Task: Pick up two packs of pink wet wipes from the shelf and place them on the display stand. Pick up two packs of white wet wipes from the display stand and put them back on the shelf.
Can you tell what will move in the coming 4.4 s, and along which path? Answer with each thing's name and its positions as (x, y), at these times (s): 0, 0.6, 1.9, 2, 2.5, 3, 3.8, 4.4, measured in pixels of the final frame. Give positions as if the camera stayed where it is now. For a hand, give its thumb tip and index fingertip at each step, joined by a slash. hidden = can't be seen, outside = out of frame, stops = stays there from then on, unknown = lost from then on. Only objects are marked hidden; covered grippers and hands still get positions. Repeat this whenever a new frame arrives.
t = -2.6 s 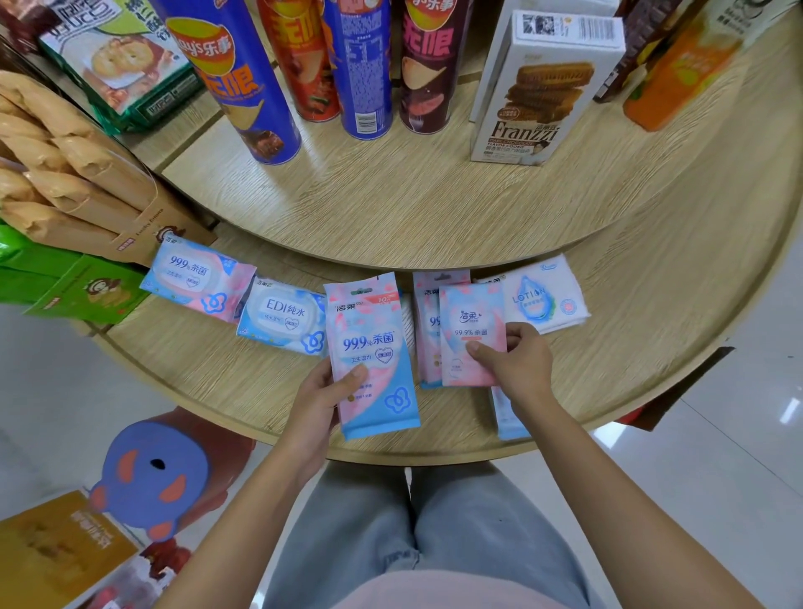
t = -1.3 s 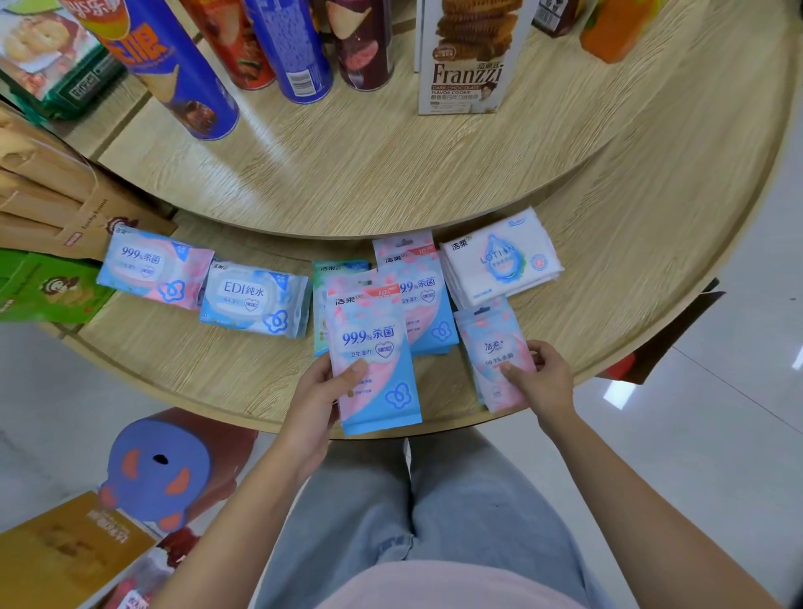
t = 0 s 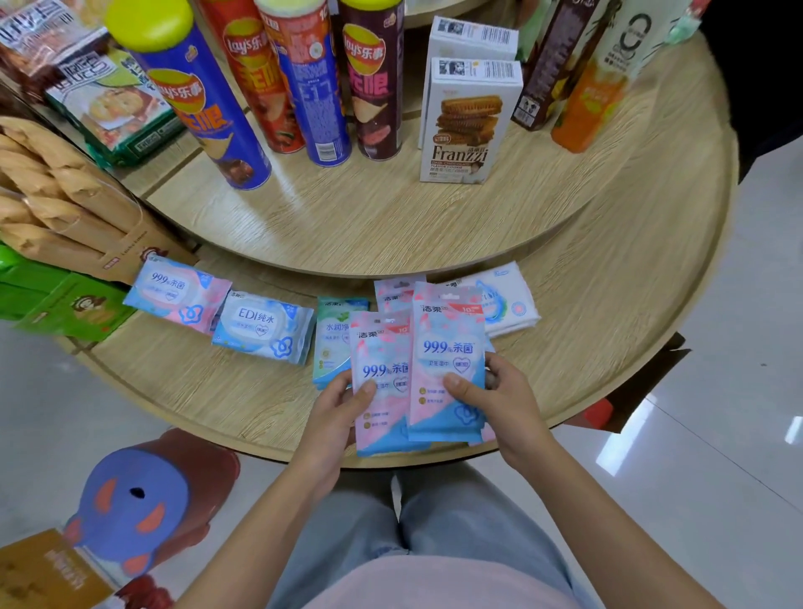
pink and blue 99.9% wet wipes pack: (447, 364) (468, 331) (421, 325) stops
pink and blue 99.9% wet wipes pack: (383, 383) (409, 330) hidden hidden hidden hidden hidden hidden
white Lotion wipes pack: (504, 299) (504, 299) (504, 299) (504, 299) (511, 286) (593, 272) (678, 268) outside
white Lotion wipes pack: hidden hidden hidden hidden (442, 301) (497, 305) (541, 309) (725, 447)
left hand: (375, 384)/(380, 375) (404, 329)/(390, 320) (502, 340)/(487, 315) (494, 335)/(470, 313) (471, 316)/(440, 308) (499, 317)/(449, 297) (529, 315)/(517, 297) (703, 434)/(713, 414)
right hand: (446, 382)/(454, 360) (467, 347)/(474, 334) (550, 299)/(559, 293) (542, 298)/(551, 291) (510, 295)/(526, 290) (591, 292)/(597, 284) (660, 298)/(655, 282) outside

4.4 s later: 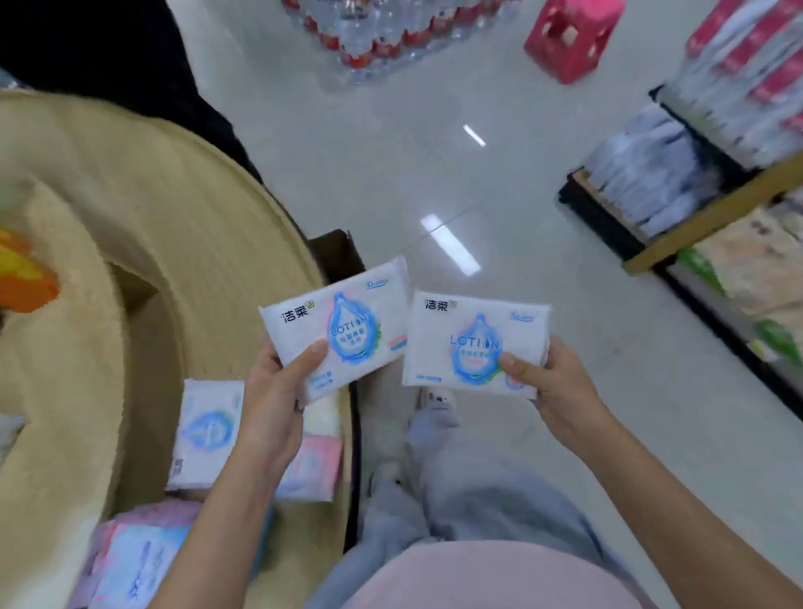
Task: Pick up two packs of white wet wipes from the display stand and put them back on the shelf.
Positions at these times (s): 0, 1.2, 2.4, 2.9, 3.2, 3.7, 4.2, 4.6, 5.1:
white Lotion wipes pack: (477, 345) outside outside outside outside outside outside hidden hidden
white Lotion wipes pack: (341, 329) outside outside outside hidden hidden hidden hidden hidden
left hand: (323, 346)/(318, 320) outside outside outside outside outside outside outside outside
right hand: (492, 369)/(500, 335) outside outside outside outside outside outside outside outside

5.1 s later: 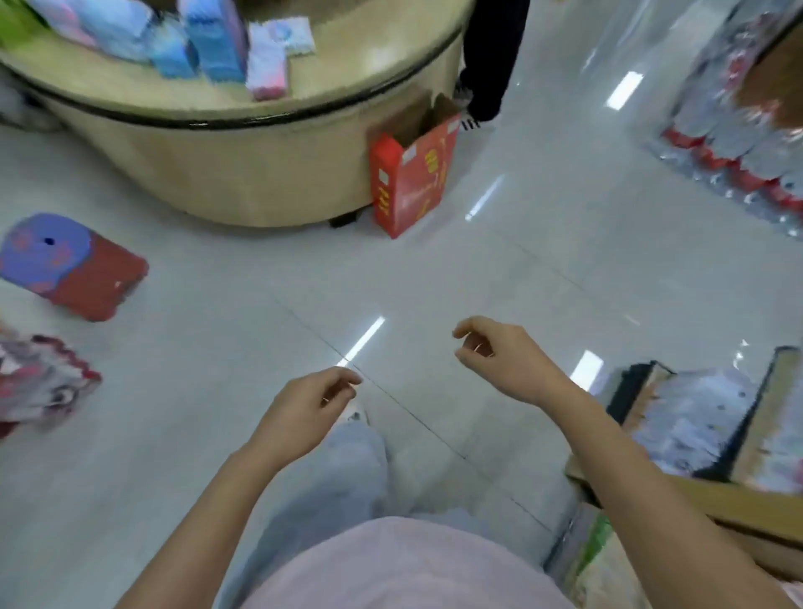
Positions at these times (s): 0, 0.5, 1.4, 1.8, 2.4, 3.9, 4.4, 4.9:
white Lotion wipes pack: (284, 35) (284, 35) (284, 35) (284, 35) (291, 35) outside (354, 91) (293, 292)
white Lotion wipes pack: hidden hidden hidden hidden (257, 40) outside (364, 31) (391, 212)
left hand: (342, 386)/(355, 380) (256, 192)/(269, 189) (257, 60)/(262, 59) (260, 18)/(250, 9) (266, 41)/(249, 44) outside (360, 24)/(374, 30) (393, 194)/(412, 204)
right hand: (451, 342)/(445, 331) (377, 245)/(375, 243) (313, 42)/(311, 46) (300, 15)/(312, 20) (300, 35)/(320, 36) outside (333, 73)/(368, 132) (263, 265)/(300, 326)

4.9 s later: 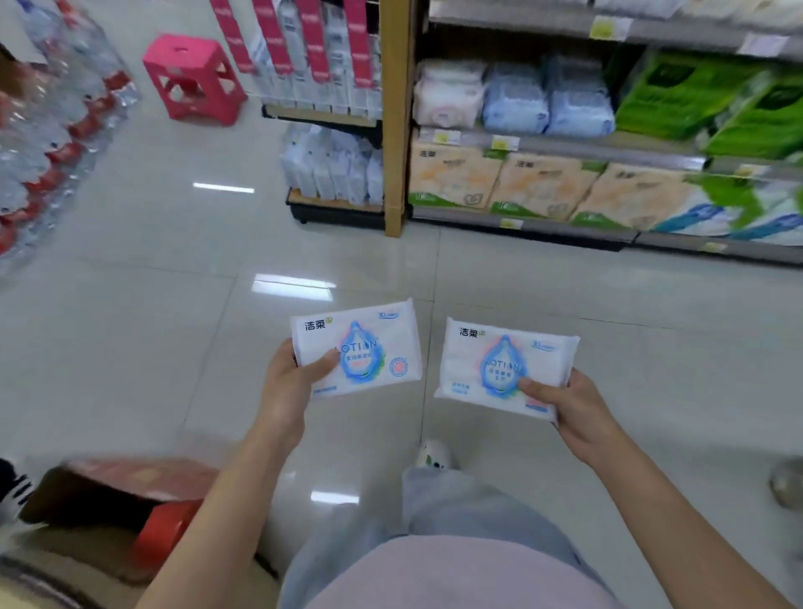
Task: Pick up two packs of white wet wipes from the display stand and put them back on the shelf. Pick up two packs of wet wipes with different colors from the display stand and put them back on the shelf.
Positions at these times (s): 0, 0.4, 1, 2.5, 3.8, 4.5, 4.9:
white Lotion wipes pack: (506, 369) (586, 269) (600, 91) outside hidden hidden hidden
white Lotion wipes pack: (358, 350) (457, 273) (492, 68) outside outside outside outside
left hand: (339, 357)/(333, 340) (439, 274)/(435, 262) (476, 64)/(471, 58) outside outside outside outside
right hand: (520, 391)/(515, 360) (593, 284)/(596, 262) (601, 106)/(609, 90) outside outside outside outside

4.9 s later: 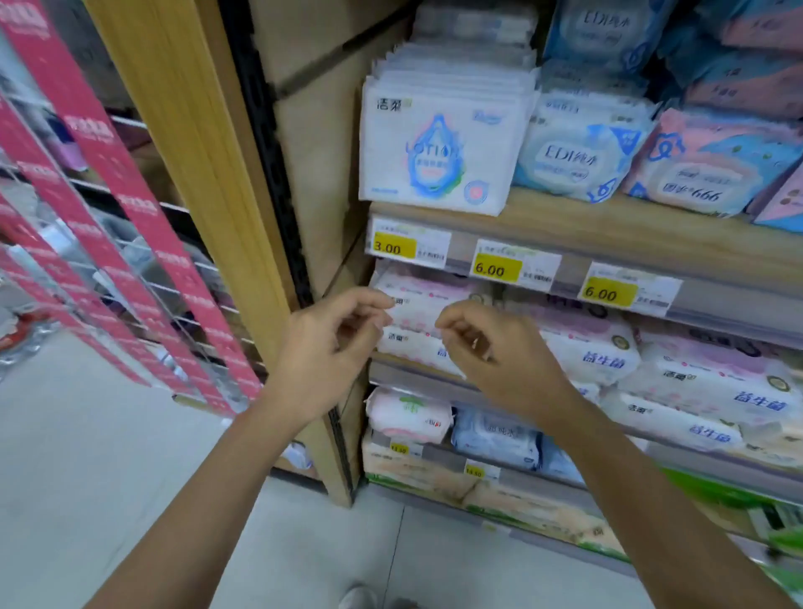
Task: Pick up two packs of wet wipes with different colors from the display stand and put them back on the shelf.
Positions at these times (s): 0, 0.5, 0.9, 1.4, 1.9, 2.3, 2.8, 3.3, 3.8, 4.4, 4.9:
left hand: (377, 329)/(391, 315) outside/(320, 597) outside unknown
right hand: (442, 343)/(432, 337) (397, 574)/(385, 574) outside outside outside unknown

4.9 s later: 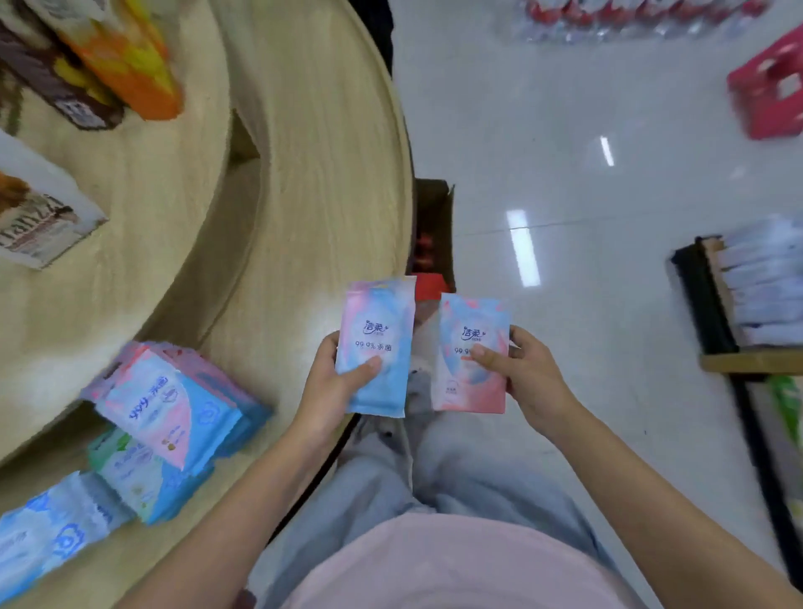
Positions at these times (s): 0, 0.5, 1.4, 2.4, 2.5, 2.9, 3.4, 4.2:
small pink wet wipes pack: (473, 354) (710, 530) outside outside hidden hidden hidden hidden
small blue wet wipes pack: (376, 348) (664, 415) outside outside hidden hidden hidden hidden
left hand: (381, 362)/(368, 339) (685, 444)/(662, 402) outside outside unknown
right hand: (471, 350)/(478, 331) (725, 540)/(727, 524) outside outside unknown

